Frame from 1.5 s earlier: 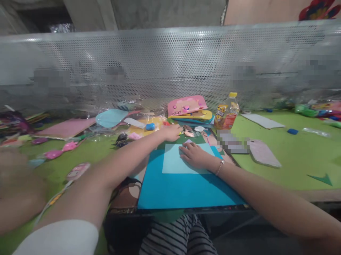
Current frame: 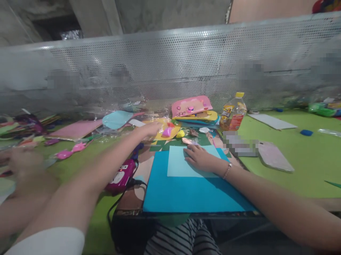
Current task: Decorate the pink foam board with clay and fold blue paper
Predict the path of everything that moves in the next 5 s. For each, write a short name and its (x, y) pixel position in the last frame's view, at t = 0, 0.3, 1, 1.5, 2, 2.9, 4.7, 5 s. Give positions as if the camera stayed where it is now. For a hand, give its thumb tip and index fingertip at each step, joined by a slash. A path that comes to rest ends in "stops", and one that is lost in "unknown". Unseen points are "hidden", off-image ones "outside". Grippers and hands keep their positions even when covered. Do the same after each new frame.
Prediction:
red clay in plastic bag: hidden hidden hidden (182, 143) (185, 151) (184, 160) (91, 149) (91, 149)
left hand: (163, 134)/(165, 129) (169, 121)/(167, 119) (170, 117)/(168, 115) (182, 136)/(179, 140) (184, 145)/(183, 148) (181, 151)/(180, 155) (180, 154)/(179, 149) (175, 157)/(174, 150)
right hand: (186, 159)/(184, 152) (186, 159)/(184, 153) (186, 158)/(184, 153) (189, 143)/(187, 139) (189, 146)/(187, 149) (189, 151)/(189, 157) (186, 158)/(183, 142) (188, 152)/(186, 141)

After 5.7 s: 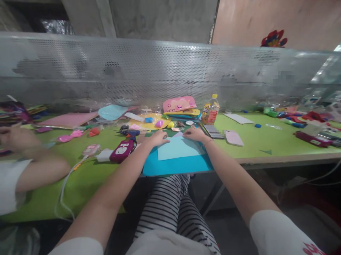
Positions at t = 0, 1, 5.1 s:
light blue paper sheet: (179, 147) (176, 125) (177, 156)
left hand: (169, 140)/(167, 137) (162, 123)/(162, 124) (178, 137)/(178, 140)

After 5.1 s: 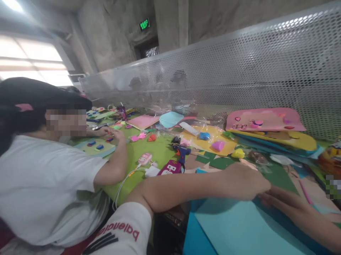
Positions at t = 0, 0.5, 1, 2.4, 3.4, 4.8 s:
light blue paper sheet: (250, 228) (232, 230) (248, 222) (256, 223) (253, 217) (261, 222)
left hand: (258, 189)/(255, 193) (249, 239)/(246, 201) (245, 207)/(244, 212) (253, 192)/(242, 191) (240, 178)/(233, 184) (253, 185)/(240, 188)

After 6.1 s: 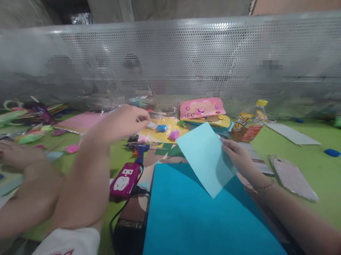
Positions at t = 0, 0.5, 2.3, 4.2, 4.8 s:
left hand: (144, 123)/(142, 127) (142, 155)/(133, 151) (150, 132)/(149, 127) (162, 119)/(162, 117) (162, 120)/(162, 118)
right hand: (223, 146)/(219, 143) (220, 150)/(217, 143) (215, 157)/(213, 150) (214, 174)/(195, 163) (214, 172)/(195, 163)

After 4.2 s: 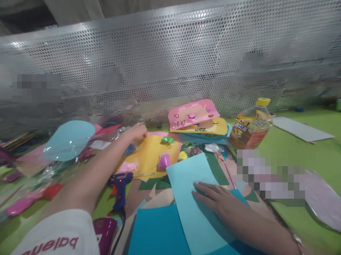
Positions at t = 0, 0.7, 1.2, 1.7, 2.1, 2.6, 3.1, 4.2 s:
light blue paper sheet: (201, 202) (201, 202) (201, 202) (201, 202) (201, 202) (201, 202) (201, 202) (206, 182)
round dark blue clay piece: hidden hidden (159, 130) (159, 130) (152, 114) (166, 168) (207, 197) hidden
yellow foam sheet: (152, 154) (152, 153) (152, 157) (149, 161) stops
left hand: (149, 134)/(149, 131) (149, 134)/(149, 132) (151, 133)/(151, 131) (161, 131)/(160, 129) (156, 112)/(158, 116) (173, 151)/(167, 170) (208, 201)/(197, 197) outside/(210, 251)
right hand: (221, 208)/(193, 196) (220, 205)/(193, 195) (220, 206)/(193, 195) (220, 207)/(193, 195) (215, 196)/(193, 187) (205, 197)/(197, 176) (206, 206)/(201, 190) (218, 179)/(205, 166)

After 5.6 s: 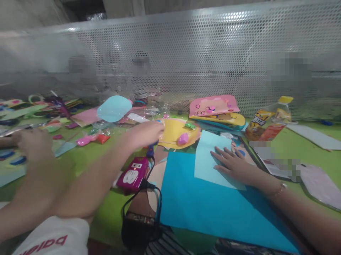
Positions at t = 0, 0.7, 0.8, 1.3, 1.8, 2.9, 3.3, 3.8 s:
light blue paper sheet: (217, 160) (217, 160) (217, 160) (217, 161) (216, 168) (212, 173) (214, 176) (214, 176)
left hand: (166, 137)/(165, 140) (153, 135)/(158, 132) (156, 136)/(161, 134) (215, 246)/(216, 202) (217, 244)/(217, 202) stops
right hand: (217, 167)/(210, 153) (217, 167)/(210, 153) (217, 168)/(210, 153) (216, 169)/(210, 154) (218, 178)/(207, 161) (220, 202)/(201, 182) (217, 179)/(206, 165) (217, 180)/(205, 166)

